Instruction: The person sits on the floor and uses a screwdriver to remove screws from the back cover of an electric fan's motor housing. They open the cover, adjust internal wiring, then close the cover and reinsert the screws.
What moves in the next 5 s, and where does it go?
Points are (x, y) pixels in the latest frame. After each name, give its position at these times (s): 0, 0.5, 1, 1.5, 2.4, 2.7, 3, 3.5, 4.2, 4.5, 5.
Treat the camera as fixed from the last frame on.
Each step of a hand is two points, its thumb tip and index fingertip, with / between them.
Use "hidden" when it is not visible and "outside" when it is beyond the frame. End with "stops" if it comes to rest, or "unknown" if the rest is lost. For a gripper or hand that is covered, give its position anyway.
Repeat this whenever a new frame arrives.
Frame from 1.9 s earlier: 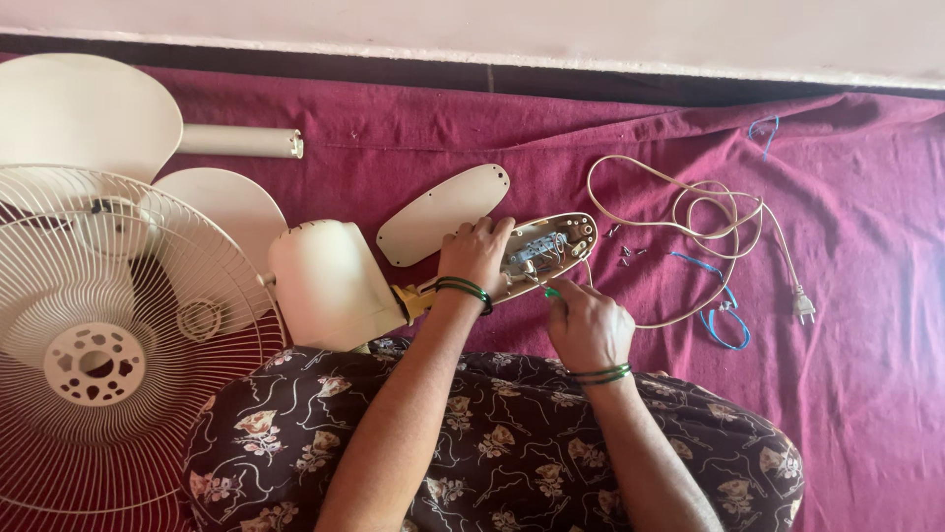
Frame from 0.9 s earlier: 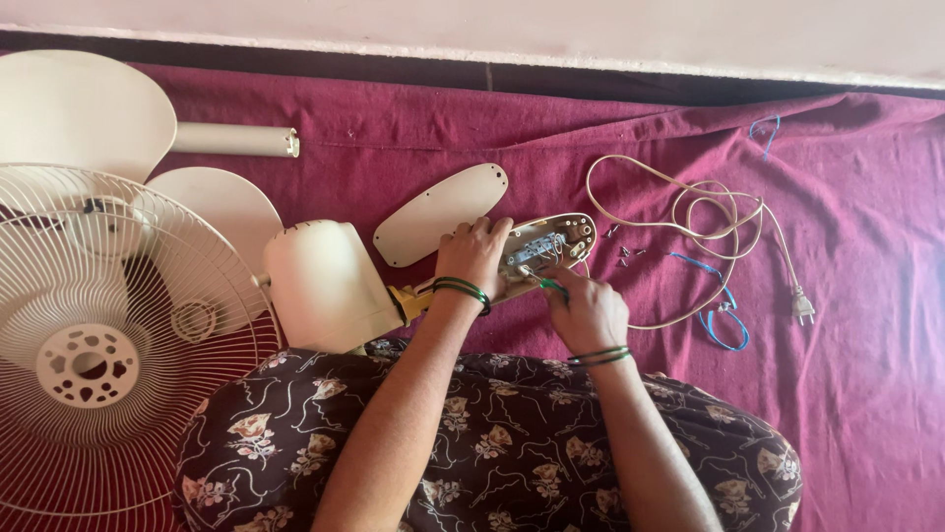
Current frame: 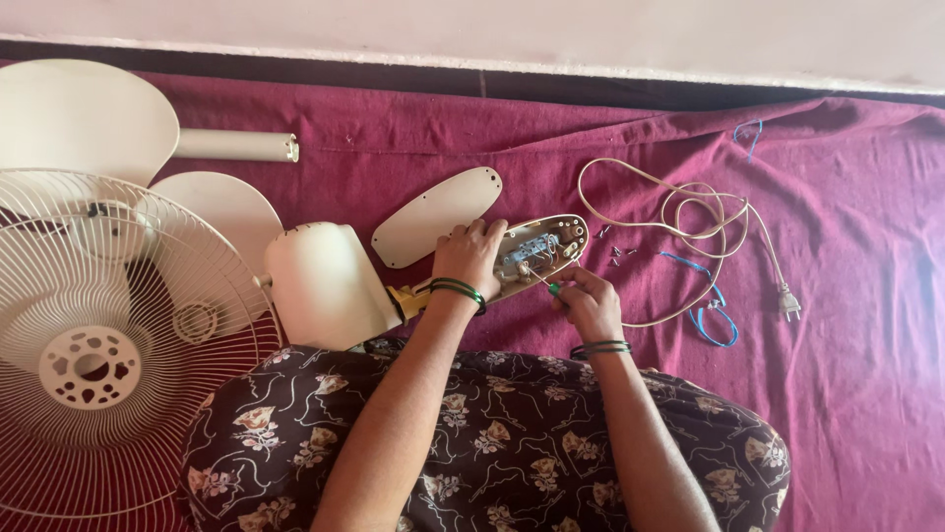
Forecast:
green-handled screwdriver: (554, 290) (570, 288) (570, 283) (570, 280) (579, 282) (554, 284) (555, 281) (567, 273) (559, 284) (552, 286) (546, 290)
left hand: (492, 280)/(497, 223) (493, 278)/(497, 225) (492, 277)/(498, 227) (500, 275)/(500, 225) (496, 277)/(501, 219) (502, 278)/(500, 220) (502, 279)/(499, 221) (495, 273)/(501, 219) (489, 264)/(506, 218) (491, 259)/(506, 218) (482, 258)/(508, 219)
right hand: (561, 287)/(551, 278) (575, 289)/(569, 276) (570, 282)/(564, 274) (564, 276)/(557, 260) (577, 280)/(578, 270) (547, 281)/(546, 271) (548, 279)/(549, 270) (566, 270)/(568, 260) (549, 277)/(553, 271) (547, 282)/(554, 270) (536, 285)/(544, 279)

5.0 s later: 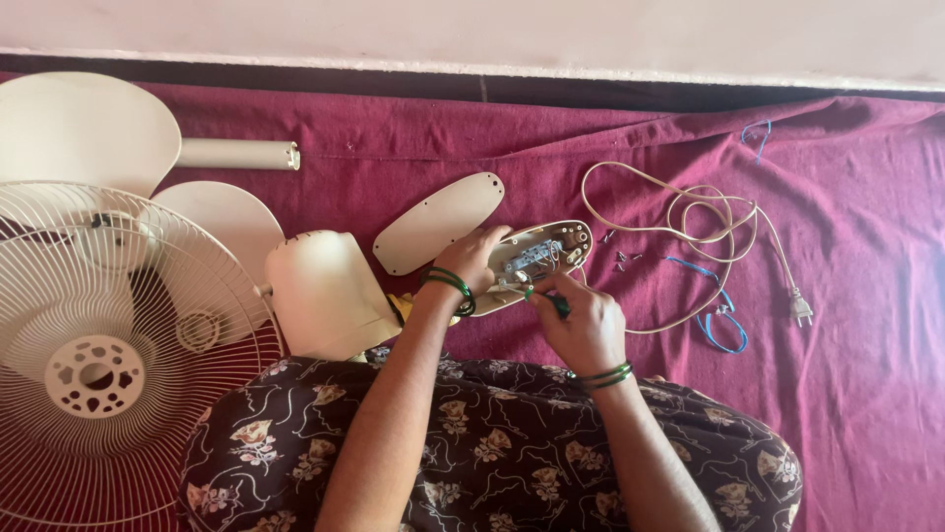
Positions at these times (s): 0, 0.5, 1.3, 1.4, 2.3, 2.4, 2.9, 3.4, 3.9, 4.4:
green-handled screwdriver: (543, 299) (539, 295) (513, 289) (522, 300) (502, 285) (503, 286) (511, 283) (526, 290) (540, 297) hidden
left hand: (480, 266)/(505, 226) (483, 266)/(504, 228) (495, 267)/(509, 224) (495, 268)/(510, 225) (496, 267)/(509, 229) (498, 266)/(509, 227) (494, 262)/(508, 229) (499, 263)/(510, 226) (502, 264)/(509, 232) (510, 263)/(509, 235)
right hand: (533, 294)/(541, 288) (532, 293)/(539, 289) (528, 314)/(504, 299) (531, 322)/(515, 309) (521, 308)/(525, 302) (521, 313)/(528, 306) (522, 290)/(522, 284) (515, 301)/(523, 301) (526, 287)/(523, 281) (520, 285)/(531, 282)

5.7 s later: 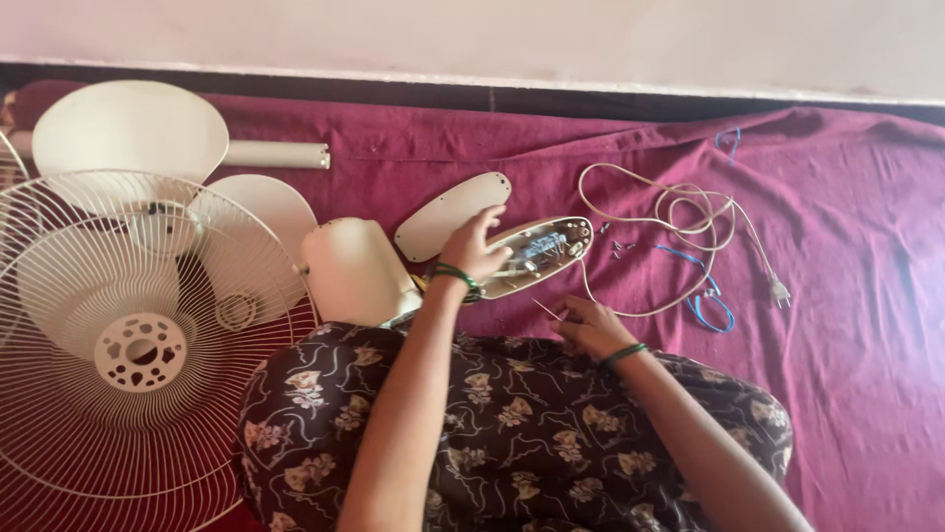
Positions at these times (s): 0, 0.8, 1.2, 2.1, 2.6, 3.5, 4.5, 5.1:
green-handled screwdriver: (558, 316) (615, 320) (645, 321) (718, 324) stops
oval cream cover plate: (449, 216) (449, 216) (457, 208) (538, 249) (533, 248) (534, 248) stops
cream fan motor and switch housing: (421, 290) (495, 288) (495, 288) (503, 296) (456, 284) (451, 287) (460, 283) (453, 288)
left hand: (507, 250)/(500, 206) (460, 230)/(459, 205) (440, 229)/(410, 178) (515, 254)/(511, 221) (520, 256)/(512, 225) (507, 263)/(504, 226) (526, 289)/(517, 221) (538, 284)/(537, 226)
right hand: (554, 324)/(556, 316) (556, 304)/(551, 293) (574, 288)/(563, 281) (611, 245)/(616, 221) (587, 252)/(591, 229) (574, 254)/(588, 226) (560, 254)/(587, 208) (564, 257)/(590, 216)

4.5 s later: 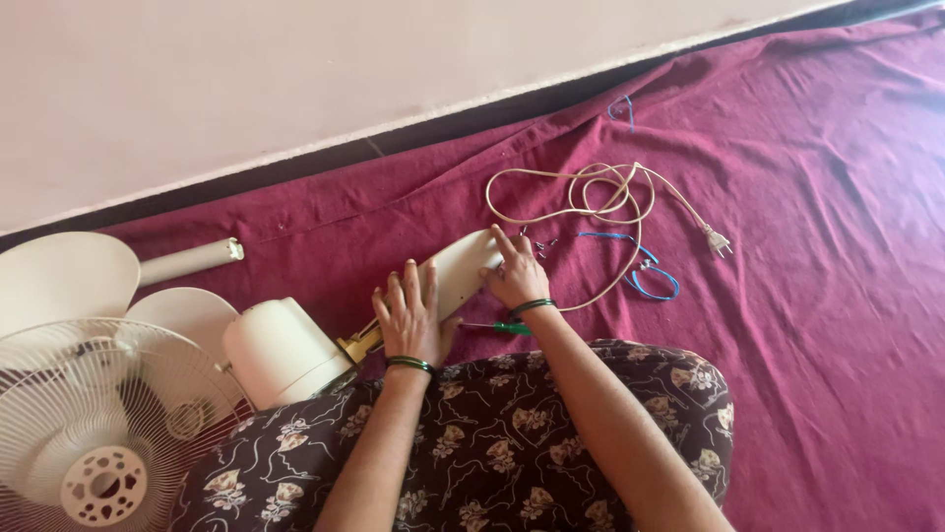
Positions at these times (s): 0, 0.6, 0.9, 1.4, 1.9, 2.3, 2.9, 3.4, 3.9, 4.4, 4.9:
cream fan motor and switch housing: (359, 343) (354, 349) (352, 352) (353, 349) (352, 349) (352, 343) (351, 345) (318, 355) stops
left hand: (457, 320)/(422, 262) (468, 311)/(444, 259) (461, 307)/(451, 263) (449, 300)/(444, 258) (469, 335)/(442, 275) (474, 347)/(442, 281) (459, 346)/(418, 288) (416, 318)/(366, 282) (408, 330)/(365, 294) (405, 346)/(372, 301) (400, 338)/(371, 304)
right hand: (483, 276)/(494, 226) (485, 278)/(498, 232) (473, 280)/(484, 235) (456, 291)/(471, 243) (458, 296)/(475, 248) (463, 302)/(459, 286) (450, 324)/(444, 304) (493, 294)/(491, 294) (489, 318)/(488, 301) (464, 304)/(446, 284) (440, 318)/(430, 286)

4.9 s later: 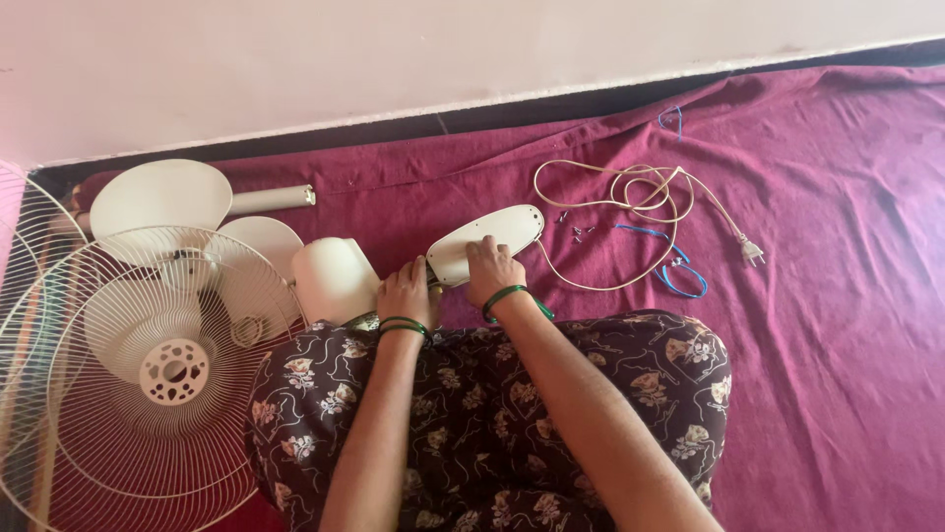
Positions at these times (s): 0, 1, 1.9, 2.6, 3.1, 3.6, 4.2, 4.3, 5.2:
small metal screw: hidden hidden hidden (554, 208) (439, 266) stops
left hand: (438, 292)/(419, 257) (447, 282)/(421, 264) (452, 287)/(423, 262) (460, 299)/(426, 256) (458, 302)/(429, 258) (457, 300)/(432, 269) (462, 303)/(434, 271) (462, 303)/(434, 272) (456, 297)/(434, 263)
right hand: (477, 278)/(472, 249) (573, 221)/(567, 215) (559, 230)/(560, 223) (560, 207)/(555, 200) (444, 270)/(444, 259) stops

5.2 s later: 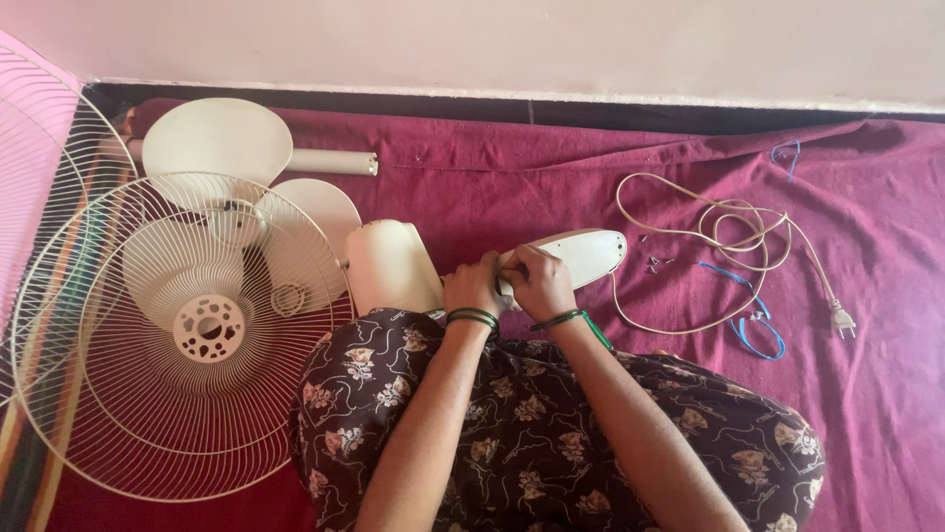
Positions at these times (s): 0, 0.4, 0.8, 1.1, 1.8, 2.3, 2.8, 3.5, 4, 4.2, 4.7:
green-handled screwdriver: (595, 327) (595, 327) (595, 327) (595, 327) (569, 302) (584, 310) (550, 296) (544, 296) (524, 299) (518, 298) (506, 292)
left hand: (512, 300)/(495, 259) (505, 276)/(497, 258) (497, 274)/(497, 265) (501, 275)/(498, 263) (502, 267)/(499, 262) (498, 267)/(506, 266) (504, 276)/(497, 259) (502, 271)/(505, 255) (509, 279)/(489, 259) stops
right hand: (507, 270)/(513, 267) (508, 268)/(511, 263) (513, 267)/(511, 259) (511, 270)/(511, 262) (574, 322)/(590, 293) (591, 296)/(583, 287) (553, 307)/(549, 279) (547, 306)/(541, 281) (529, 298)/(528, 284) (527, 297)/(526, 283) (520, 291)/(519, 279)

